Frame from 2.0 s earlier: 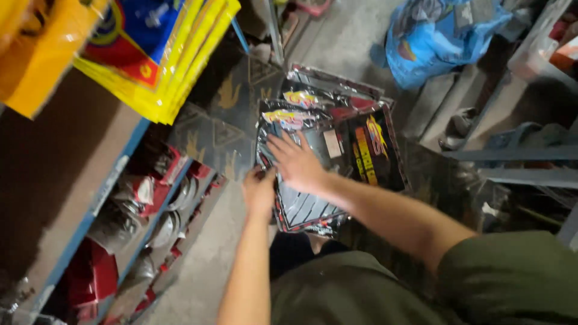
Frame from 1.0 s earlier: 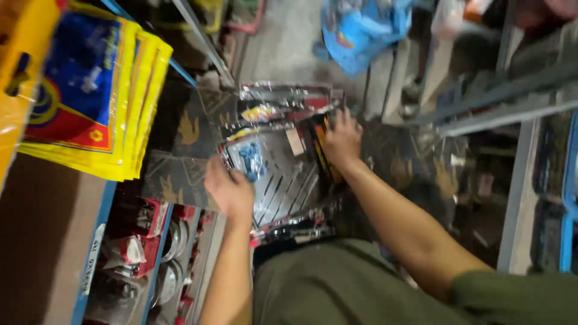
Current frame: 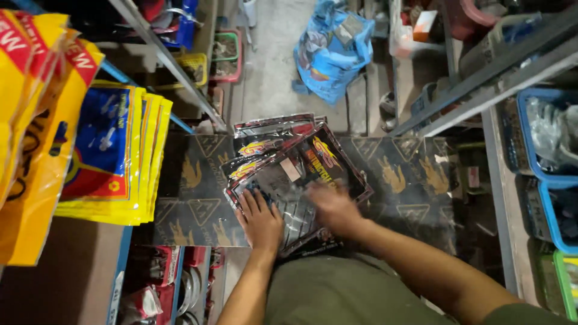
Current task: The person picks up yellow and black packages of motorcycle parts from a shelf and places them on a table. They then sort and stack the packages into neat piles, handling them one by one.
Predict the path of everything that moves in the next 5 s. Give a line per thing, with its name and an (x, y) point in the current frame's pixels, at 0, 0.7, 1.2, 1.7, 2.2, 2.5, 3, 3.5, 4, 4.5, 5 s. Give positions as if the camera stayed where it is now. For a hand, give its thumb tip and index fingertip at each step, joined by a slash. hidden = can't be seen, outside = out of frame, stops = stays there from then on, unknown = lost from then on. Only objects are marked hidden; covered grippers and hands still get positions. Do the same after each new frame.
dark wiping cloth: (320, 192) (316, 160) (328, 156) (319, 160) (294, 143) (310, 134) (358, 184) (327, 123) (304, 131) (301, 129) (322, 184)
left hand: (275, 206)/(257, 191) (285, 223)/(264, 205) (286, 227)/(266, 208) (286, 223)/(265, 203) (286, 228)/(268, 204) (285, 223)/(273, 194) (285, 220)/(280, 179) (292, 215)/(285, 178) (292, 220)/(279, 179) (291, 221)/(272, 181) (286, 224)/(264, 188)
right hand: (319, 209)/(309, 195) (311, 184)/(303, 163) (322, 176)/(318, 158) (311, 185)/(305, 169) (295, 162)/(288, 148) (305, 151)/(299, 135) (347, 186)/(356, 177) (333, 130)/(325, 124) (298, 155)/(296, 137) (293, 151)/(290, 132) (322, 204)/(314, 191)

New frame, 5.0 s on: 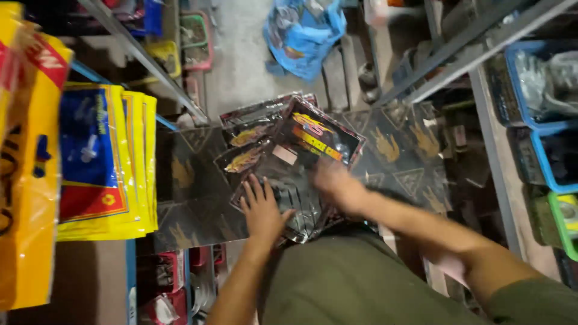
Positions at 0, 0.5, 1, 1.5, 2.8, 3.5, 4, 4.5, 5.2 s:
black motorcycle cable package: (296, 169) (300, 171) (304, 174) (303, 173) (309, 168) stops
dark wiping cloth: (323, 172) (287, 180) (262, 195) (265, 172) (313, 143) (301, 162) (288, 143) (284, 151) (289, 108)
left hand: (292, 216)/(266, 182) (286, 226)/(264, 193) (290, 229)/(276, 214) (290, 226)/(272, 206) (301, 224)/(274, 198) (301, 223)/(273, 198) stops
right hand: (326, 191)/(316, 180) (305, 193)/(292, 184) (281, 202)/(264, 197) (271, 182)/(262, 173) (306, 167)/(304, 147) (298, 189)/(292, 172) (283, 169)/(277, 145) (289, 170)/(278, 156) (286, 129)/(283, 107)

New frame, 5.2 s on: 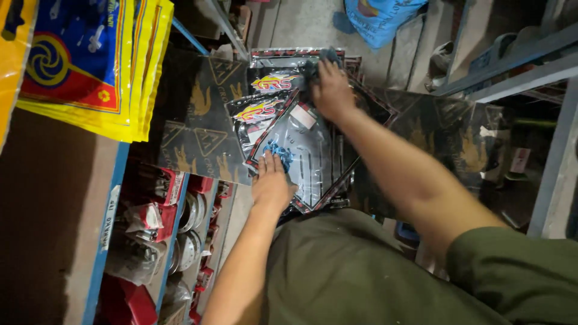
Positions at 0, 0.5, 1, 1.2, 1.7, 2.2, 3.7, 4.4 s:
dark wiping cloth: (323, 68) (338, 87) (347, 144) (325, 170) (318, 100) (337, 103) (298, 98) (313, 125)
left hand: (296, 190)/(275, 157) (293, 188)/(272, 158) (294, 191)/(272, 159) (296, 192)/(272, 157) (286, 174)/(273, 162) (292, 161)/(289, 166) (290, 176)/(280, 154) (297, 153)/(292, 139)
right hand: (312, 89)/(317, 64) (334, 107)/(340, 79) (334, 168)/(335, 143) (321, 190)/(319, 165) (309, 126)/(312, 94) (321, 116)/(335, 92) (298, 111)/(298, 90) (316, 141)/(315, 128)

